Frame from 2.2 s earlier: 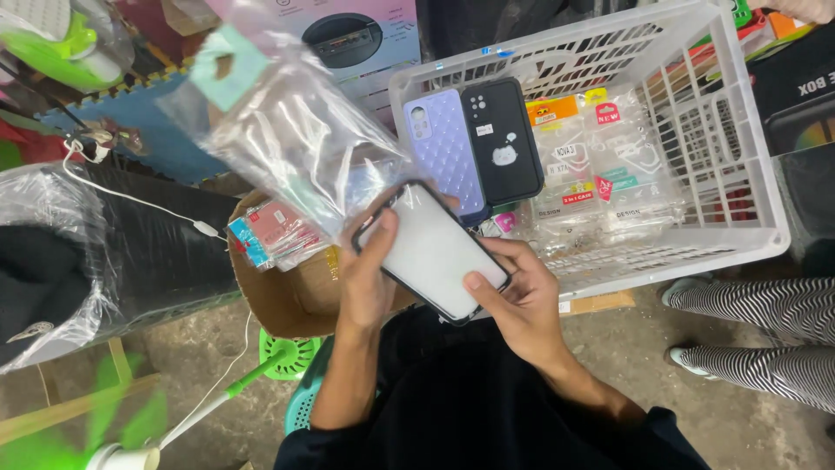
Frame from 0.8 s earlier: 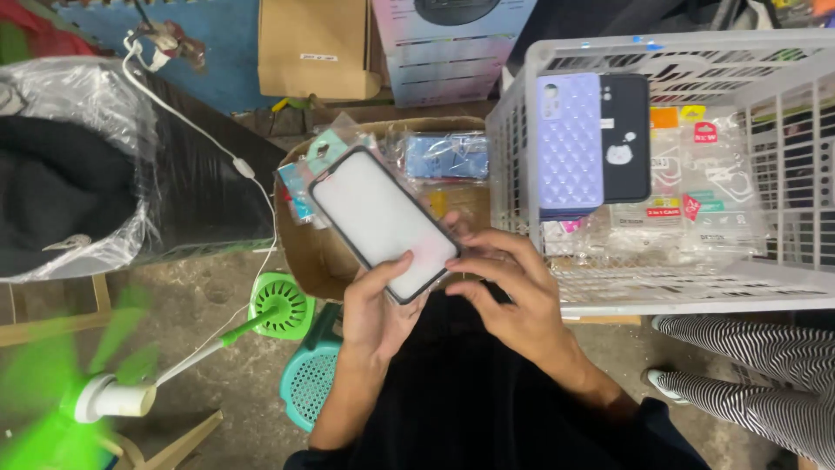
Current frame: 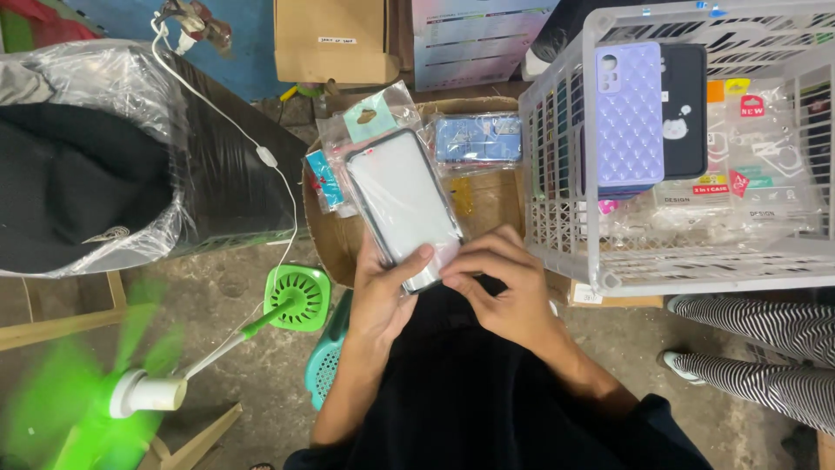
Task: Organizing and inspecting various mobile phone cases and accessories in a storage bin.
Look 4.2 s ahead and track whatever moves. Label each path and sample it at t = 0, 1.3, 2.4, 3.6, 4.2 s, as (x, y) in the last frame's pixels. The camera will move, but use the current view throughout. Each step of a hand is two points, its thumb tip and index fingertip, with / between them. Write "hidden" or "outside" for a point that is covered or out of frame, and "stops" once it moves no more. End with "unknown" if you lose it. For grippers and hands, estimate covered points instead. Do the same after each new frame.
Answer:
black-rimmed phone case with white insert: (403, 209) (458, 116) (495, 120) stops
clear sleeve with mint green header: (394, 189) (449, 116) (485, 121) stops
black phone case with white cartoon: (682, 112) (682, 112) (682, 112) (735, 103) (777, 156)
left hand: (428, 251)/(401, 201) (427, 132)/(433, 98) (696, 186)/(721, 148) (717, 175)/(721, 105) (759, 211)/(752, 152)
right hand: (446, 279)/(447, 268) (500, 274)/(498, 249) (713, 188)/(759, 144) (761, 189)/(772, 150) (789, 224)/(781, 201)

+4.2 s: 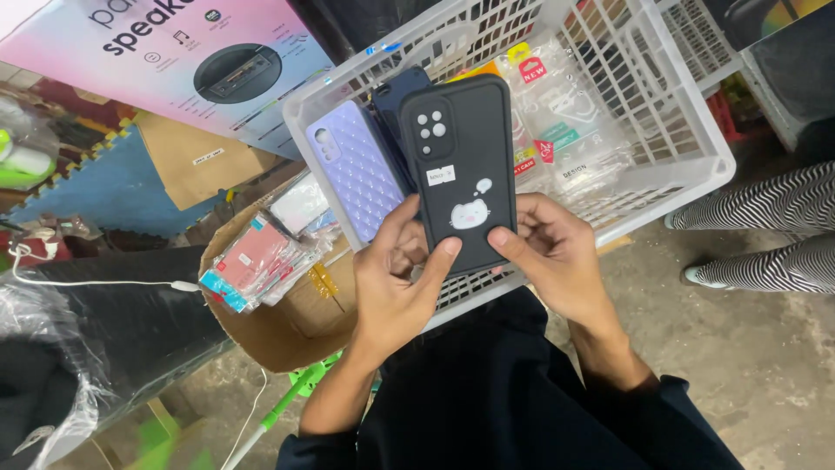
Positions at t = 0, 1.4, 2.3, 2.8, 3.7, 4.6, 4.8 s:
black phone case with white cartoon: (462, 176) (545, 153) (688, 77) (695, 90) (676, 112) (396, 316) (404, 309)
clear sleeve with orange header: (519, 131) (519, 131) (519, 131) (483, 133) (509, 148) (320, 200) (313, 187)
left hand: (451, 245)/(421, 194) (531, 233)/(522, 180) (535, 169)/(540, 148) (480, 215)/(496, 187) (477, 233)/(466, 220) (276, 301)/(302, 232) (300, 303)/(273, 239)
right hand: (497, 236)/(492, 211) (580, 208)/(566, 182) (702, 122)/(677, 101) (714, 140)/(683, 115) (656, 181)/(646, 128) (448, 318)/(404, 304) (464, 307)/(407, 294)

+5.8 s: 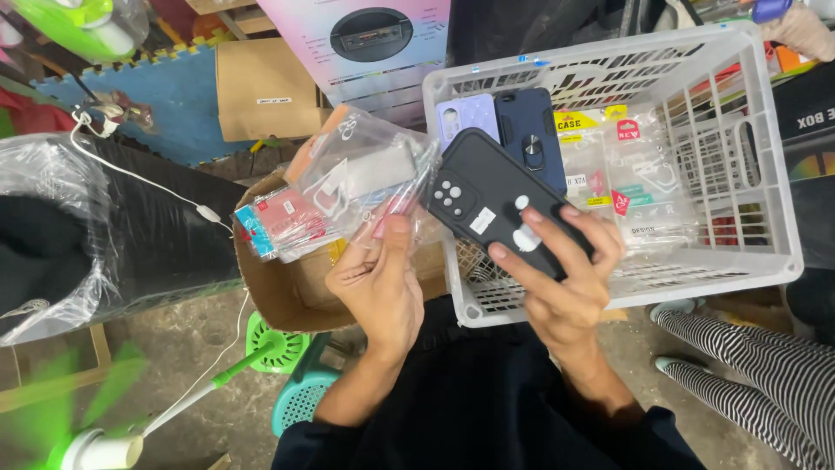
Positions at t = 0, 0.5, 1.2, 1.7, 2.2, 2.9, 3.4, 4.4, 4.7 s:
black phone case with white cartoon: (506, 206) (490, 215) (490, 233) (482, 236) (491, 244) (486, 232) (433, 233) (426, 196) (372, 219)
clear sleeve with orange header: (361, 176) (356, 185) (358, 194) (347, 162) (337, 155) (311, 117) (334, 139) (407, 177) (354, 210)
left hand: (396, 225)/(389, 199) (406, 213)/(395, 185) (408, 208)/(434, 143) (437, 194)/(439, 156) (425, 210)/(385, 129) (412, 269)/(351, 155) (408, 213)/(425, 141) (471, 277)/(490, 185) (424, 289)/(450, 203)
right hand: (522, 263)/(496, 249) (508, 280)/(479, 263) (500, 280)/(489, 275) (491, 287)/(478, 286) (485, 293)/(482, 293) (498, 274)/(496, 270) (486, 295)/(470, 259) (473, 275)/(515, 242) (452, 307)/(472, 266)

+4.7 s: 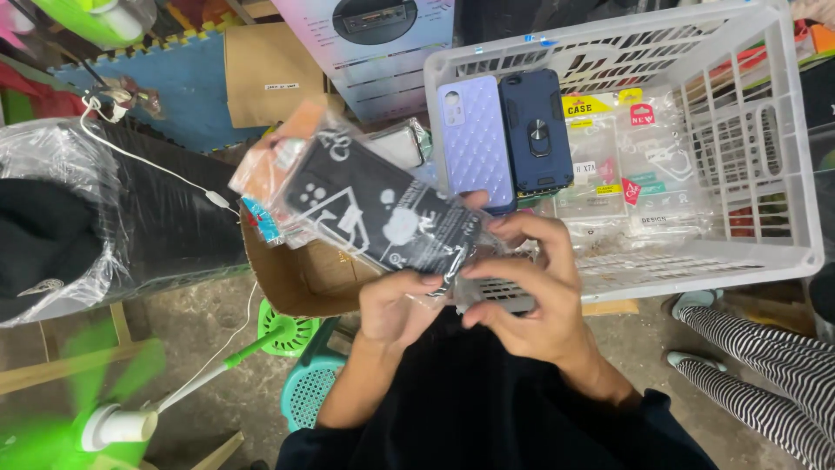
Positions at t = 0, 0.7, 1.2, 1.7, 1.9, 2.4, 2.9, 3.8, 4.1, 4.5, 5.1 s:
black phone case with white cartoon: (381, 211) (312, 244) (291, 251) (363, 217) (379, 174) (388, 143) (386, 151) stops
clear sleeve with orange header: (363, 202) (308, 226) (288, 238) (370, 205) (389, 167) (397, 140) (391, 150) stops
navy phone case with ring stand: (536, 131) (536, 131) (536, 131) (536, 131) (536, 131) (536, 131) (536, 131) (544, 128) (548, 134) (557, 150) (525, 179)
left hand: (431, 286)/(461, 197) (306, 271)/(333, 240) (305, 281)/(248, 227) (344, 259)/(326, 220) (344, 198)/(340, 170) (364, 171)/(370, 140) (413, 193)/(415, 165) (500, 221)/(508, 184) (497, 224)/(506, 188) (545, 220)/(510, 137) (527, 216)/(516, 175)
right hand: (459, 304)/(481, 263) (323, 323)/(308, 311) (311, 307)/(316, 283) (356, 262)/(363, 245) (371, 272)/(377, 244) (359, 291)/(353, 274) (485, 243)/(487, 212) (559, 189)/(580, 140) (576, 184)/(580, 153) (587, 230)/(621, 167) (593, 199)/(578, 183)

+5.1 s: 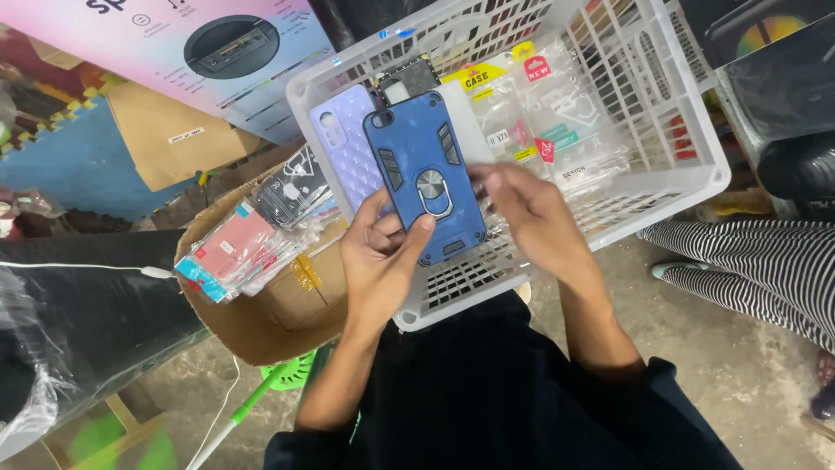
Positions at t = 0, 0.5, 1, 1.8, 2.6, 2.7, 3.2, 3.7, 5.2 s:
navy phone case with ring stand: (424, 179) (409, 190) (390, 209) (426, 207) (714, 101) (713, 97) (693, 89) (657, 111) (530, 229)
white foam insert: (462, 124) (459, 144) (414, 206) (428, 209) (724, 99) (725, 95) (704, 88) (662, 112) (525, 233)
clear sleeve with yellow CASE header: (497, 120) (497, 120) (497, 120) (497, 120) (489, 122) (489, 119) (515, 122) (486, 136) (374, 114)
left hand: (428, 221)/(407, 182) (400, 232)/(387, 190) (344, 253)/(372, 179) (422, 223)/(426, 199) (521, 216)/(526, 156) (507, 185)/(519, 158) (513, 187)/(507, 149) (486, 154)/(452, 65) (416, 178)/(415, 144)
right hand: (488, 182)/(471, 169) (479, 186)/(478, 161) (443, 261)/(441, 222) (468, 247)/(500, 166) (732, 142)/(730, 119) (735, 137)/(733, 112) (712, 126)/(714, 104) (675, 146)/(685, 111) (546, 244)/(581, 202)

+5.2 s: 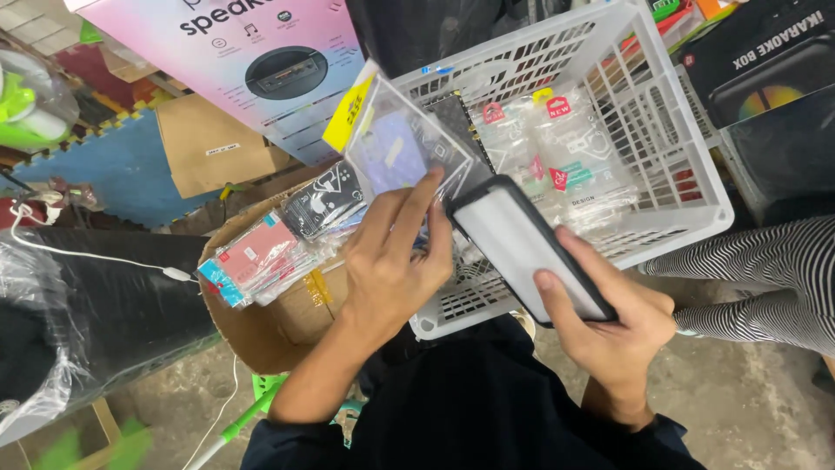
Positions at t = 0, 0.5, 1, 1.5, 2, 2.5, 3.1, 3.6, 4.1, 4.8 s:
navy phone case with ring stand: (531, 253) (526, 244) (524, 241) (507, 236) (463, 268) (390, 268) (322, 273) (242, 328) (261, 327) (292, 318)
white foam insert: (526, 256) (521, 248) (519, 247) (506, 238) (461, 270) (390, 270) (323, 275) (243, 329) (261, 329) (292, 319)
clear sleeve with yellow CASE header: (398, 144) (405, 155) (393, 149) (379, 95) (297, 146) (260, 172) (294, 263) (220, 331) (240, 320) (276, 310)
left hand: (431, 201)/(433, 171) (456, 188)/(450, 190) (472, 193)/(464, 181) (502, 215)/(496, 191) (396, 279)/(386, 125) (351, 282)/(393, 190) (369, 361)/(390, 283) (254, 360)/(239, 319) (267, 367)/(221, 319) (294, 363)/(283, 321)
right hand: (545, 268)/(578, 232) (537, 265)/(570, 224) (530, 260)/(544, 222) (525, 258)/(545, 213) (496, 284)/(516, 242) (444, 332)/(461, 253) (393, 328)/(386, 284) (294, 430)/(268, 381) (286, 359)/(293, 336) (310, 344)/(312, 324)

